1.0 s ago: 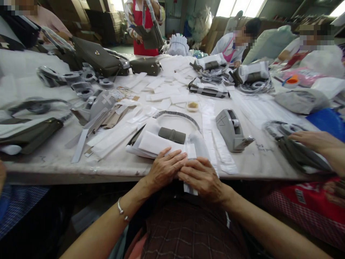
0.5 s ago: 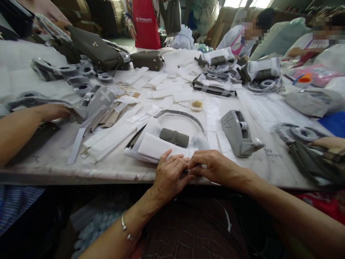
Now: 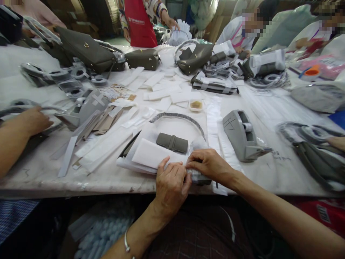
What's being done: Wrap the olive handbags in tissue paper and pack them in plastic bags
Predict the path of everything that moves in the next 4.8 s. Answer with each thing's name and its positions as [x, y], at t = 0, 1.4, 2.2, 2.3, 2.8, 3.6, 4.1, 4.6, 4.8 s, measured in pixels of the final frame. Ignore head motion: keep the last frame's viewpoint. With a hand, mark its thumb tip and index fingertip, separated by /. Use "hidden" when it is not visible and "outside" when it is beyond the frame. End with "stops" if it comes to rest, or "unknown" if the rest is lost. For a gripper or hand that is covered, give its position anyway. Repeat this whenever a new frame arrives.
translucent white wrapping strip: [189, 157] [194, 164] [196, 164] [196, 165] [194, 164] [192, 163] [192, 164] [190, 156] [191, 152]
left hand: [188, 172]/[188, 177] [191, 182]/[198, 174] [192, 181]/[198, 174] [192, 181]/[199, 174] [192, 183]/[197, 175] [190, 183]/[195, 174] [191, 183]/[196, 174] [188, 184]/[193, 173] [163, 168]/[164, 157]
right hand: [188, 163]/[188, 167] [270, 137]/[270, 139] [281, 151]/[275, 154] [274, 156]/[269, 160] [239, 169]/[236, 174] [190, 166]/[190, 152] [190, 136]/[191, 134] [181, 184]/[176, 161] [184, 180]/[176, 164]

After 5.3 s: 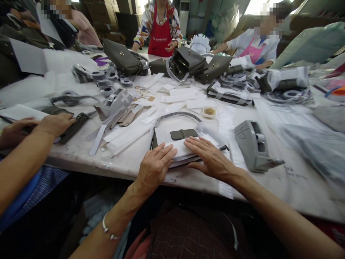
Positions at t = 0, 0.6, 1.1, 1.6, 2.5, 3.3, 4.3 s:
translucent white wrapping strip: [208, 142] [206, 143] [207, 144] [211, 142] [205, 142] [202, 135] [206, 142]
translucent white wrapping strip: [224, 142] [224, 142] [224, 142] [224, 142] [224, 142] [224, 142] [225, 153]
left hand: [172, 160]/[178, 151] [166, 162]/[174, 155] [167, 166]/[173, 155] [162, 158]/[173, 147] [161, 158]/[170, 153] [165, 156]/[162, 145] [163, 161]/[168, 152]
right hand: [192, 162]/[184, 144] [182, 159]/[173, 151] [182, 159]/[174, 151] [177, 153]/[172, 143] [204, 117]/[207, 112] [222, 155]/[221, 153] [230, 113]/[230, 115]

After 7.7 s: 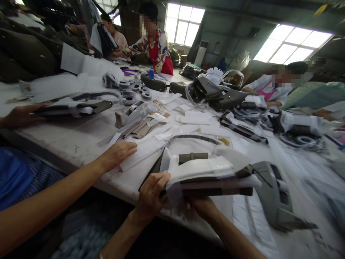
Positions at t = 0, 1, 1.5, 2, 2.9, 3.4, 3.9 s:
olive handbag wrapped in white tissue: [197, 173] [214, 192] [212, 192] [207, 191] [210, 190] [212, 193] [214, 181]
translucent white wrapping strip: [222, 168] [245, 206] [248, 210] [247, 209] [246, 208] [247, 209] [245, 192]
translucent white wrapping strip: [174, 189] [185, 214] [183, 219] [181, 212] [183, 215] [184, 218] [188, 205]
left hand: [171, 191]/[171, 175] [182, 198]/[194, 191] [183, 202]/[195, 194] [184, 204]/[194, 193] [185, 204]/[194, 193] [187, 205]/[193, 188] [191, 192]/[196, 180]

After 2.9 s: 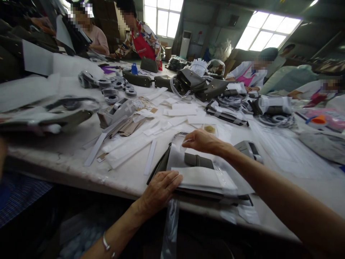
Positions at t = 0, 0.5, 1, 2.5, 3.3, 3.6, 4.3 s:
olive handbag wrapped in white tissue: [197, 173] [198, 175] [199, 164] [197, 161] stops
translucent white wrapping strip: [226, 181] [226, 181] [224, 168] hidden hidden hidden hidden
translucent white wrapping strip: [173, 198] [174, 201] [177, 188] [178, 188] [177, 183] stops
left hand: [175, 189]/[182, 178] [177, 189]/[180, 174] [180, 178]/[184, 166] [178, 178]/[186, 167] stops
right hand: [185, 147]/[185, 148] [184, 182]/[177, 178] [188, 178]/[182, 178] [196, 152]/[196, 145] [180, 128]/[184, 136] [174, 130]/[180, 134] [187, 130]/[189, 129]

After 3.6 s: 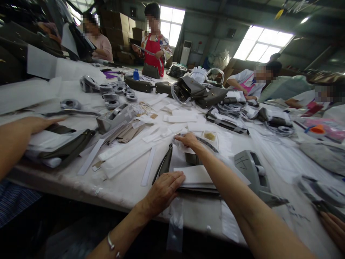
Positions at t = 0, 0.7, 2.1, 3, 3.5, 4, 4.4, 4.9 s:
translucent white wrapping strip: [177, 196] [176, 197] [177, 200] [180, 205] [179, 199] [183, 200] [186, 186] [186, 184]
left hand: [175, 188]/[186, 179] [176, 189]/[186, 178] [176, 189]/[186, 179] [181, 189]/[187, 179] [181, 191]/[187, 184] [178, 191]/[186, 188] [188, 197]/[187, 186] [185, 188]/[184, 187]
right hand: [174, 137]/[180, 142] [187, 138]/[189, 137] [185, 149]/[185, 148] [184, 186]/[182, 188] [183, 225]/[174, 216] [189, 220]/[183, 222] [192, 186]/[185, 186] [196, 191]/[189, 190]

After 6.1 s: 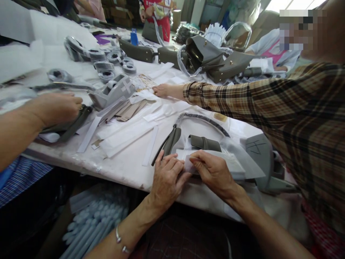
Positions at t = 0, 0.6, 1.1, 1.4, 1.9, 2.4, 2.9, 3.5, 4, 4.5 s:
translucent white wrapping strip: [232, 164] [231, 161] [234, 164] [236, 164] hidden hidden hidden [236, 169] stops
translucent white wrapping strip: [186, 160] [186, 154] [182, 154] [182, 151] [185, 148] [184, 149] [185, 148] [188, 152] [191, 153] [191, 152]
left hand: [188, 171]/[186, 170] [184, 160]/[182, 165] [191, 173]/[194, 163] [190, 173]/[195, 163] [189, 173]/[196, 164] [189, 174]/[194, 163] [189, 173]/[195, 163] [188, 173]/[196, 164] [193, 173]/[198, 165] [192, 172]/[197, 164]
right hand: [193, 159]/[190, 163] [188, 153]/[190, 157] [187, 152]/[191, 152] [183, 144]/[188, 142] [183, 136]/[179, 132] [180, 131]/[181, 132] [184, 129]/[181, 129] [228, 144]/[223, 137] [295, 172]/[288, 177] [303, 175]/[303, 173]

